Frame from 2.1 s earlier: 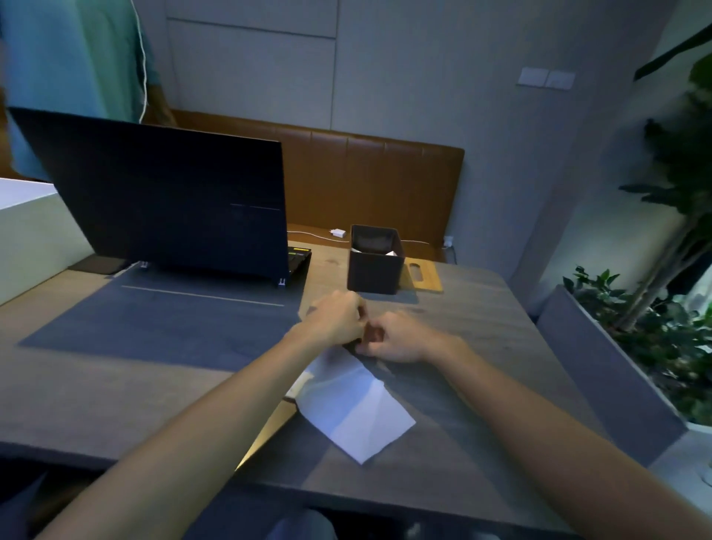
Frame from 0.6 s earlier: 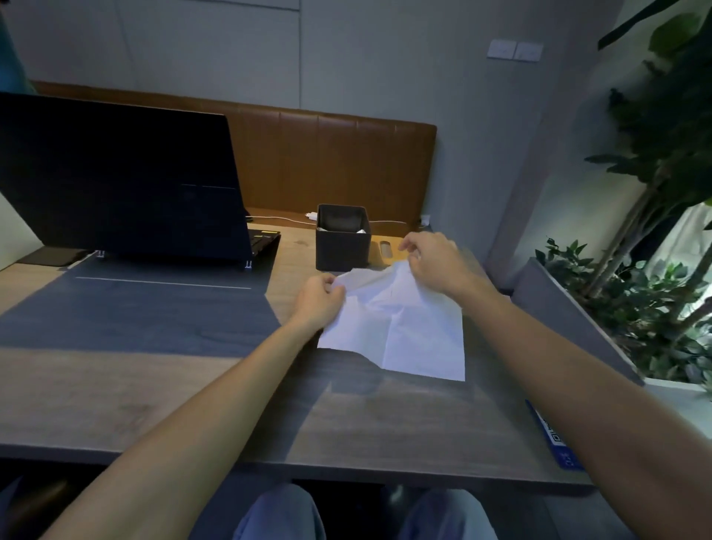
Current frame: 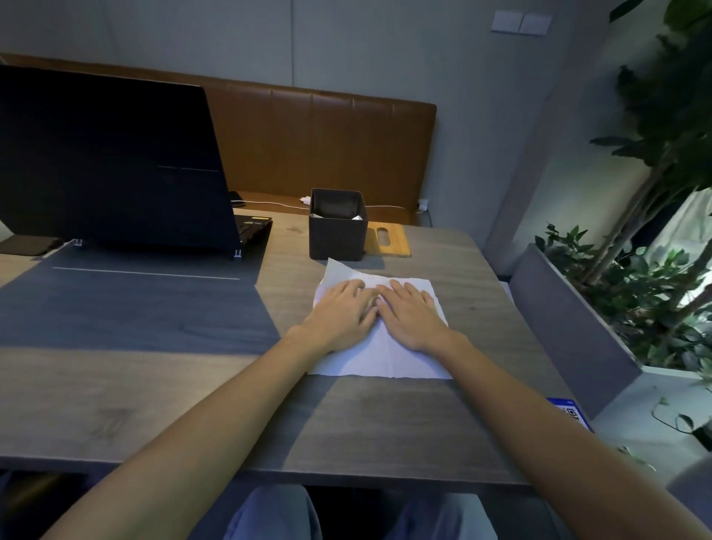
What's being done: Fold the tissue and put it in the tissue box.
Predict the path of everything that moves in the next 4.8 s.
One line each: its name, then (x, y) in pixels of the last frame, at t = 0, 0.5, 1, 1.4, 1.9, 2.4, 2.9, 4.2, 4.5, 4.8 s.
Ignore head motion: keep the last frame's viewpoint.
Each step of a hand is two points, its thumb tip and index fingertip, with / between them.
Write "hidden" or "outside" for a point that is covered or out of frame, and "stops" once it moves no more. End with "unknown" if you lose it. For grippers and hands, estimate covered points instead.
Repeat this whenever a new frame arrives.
white tissue: (378, 332) (384, 327) (382, 326) (386, 323) (379, 320) (384, 338) (386, 340) (385, 332) (394, 329) (401, 321)
left hand: (375, 304)/(376, 289) (377, 299)/(366, 272) (353, 289)/(345, 270) (349, 287)/(343, 273) (348, 275)/(343, 277) (328, 327)/(350, 336) (361, 316)/(375, 312) (368, 337)/(346, 303) (379, 341)/(373, 313) (393, 336)/(386, 307)
right hand: (380, 301)/(379, 286) (397, 296)/(402, 275) (403, 293)/(411, 275) (412, 282)/(404, 272) (421, 276)/(416, 279) (429, 337)/(422, 341) (413, 319)/(406, 313) (419, 315)/(420, 309) (421, 318)/(428, 325) (432, 287)/(435, 282)

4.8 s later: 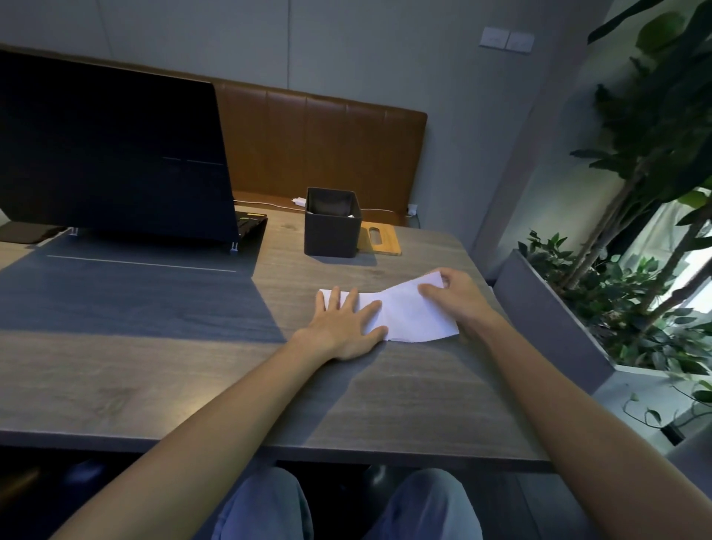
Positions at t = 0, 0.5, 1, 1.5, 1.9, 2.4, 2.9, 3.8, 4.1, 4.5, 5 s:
white tissue: (393, 313) (354, 310) (338, 315) (340, 304) (342, 305) (338, 303) (332, 302) (326, 251) (326, 247) (325, 177) (329, 194)
left hand: (384, 327)/(379, 300) (324, 303)/(325, 296) (320, 302)/(324, 293) (343, 316)/(344, 290) (339, 318)/(324, 288) (338, 318)/(321, 287) (337, 321)/(322, 281) (313, 258)/(319, 256) (308, 258)/(298, 249) (306, 185)/(315, 183) (320, 208)/(319, 203)
right hand: (422, 281)/(425, 277) (363, 263)/(370, 248) (353, 285)/(353, 282) (348, 311)/(346, 299) (367, 317)/(377, 290) (368, 307)/(378, 305) (354, 296)/(350, 295) (352, 243)/(350, 245) (359, 250)/(362, 244) (363, 195)/(352, 192) (349, 216)/(344, 216)

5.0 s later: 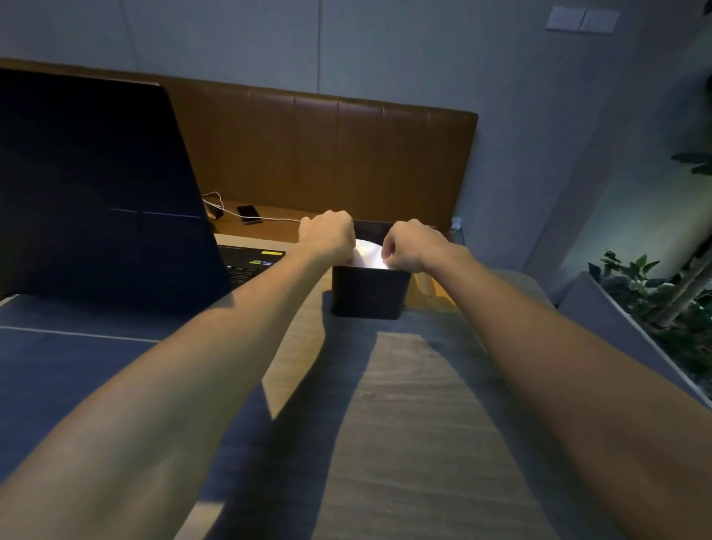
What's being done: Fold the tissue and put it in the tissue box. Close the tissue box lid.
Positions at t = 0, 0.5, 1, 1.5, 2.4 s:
white tissue: (368, 255) (384, 279) (384, 279) (384, 279) hidden
wooden tissue box lid: (428, 289) (428, 289) (437, 288) (448, 244) (369, 262)
left hand: (353, 249)/(351, 241) (356, 225)/(344, 214) (361, 259)/(331, 243) (366, 280)/(340, 257) (360, 283)/(344, 256)
right hand: (391, 260)/(384, 258) (410, 234)/(404, 233) (428, 318)/(422, 297) (446, 274)/(443, 257) (363, 283)/(357, 269)

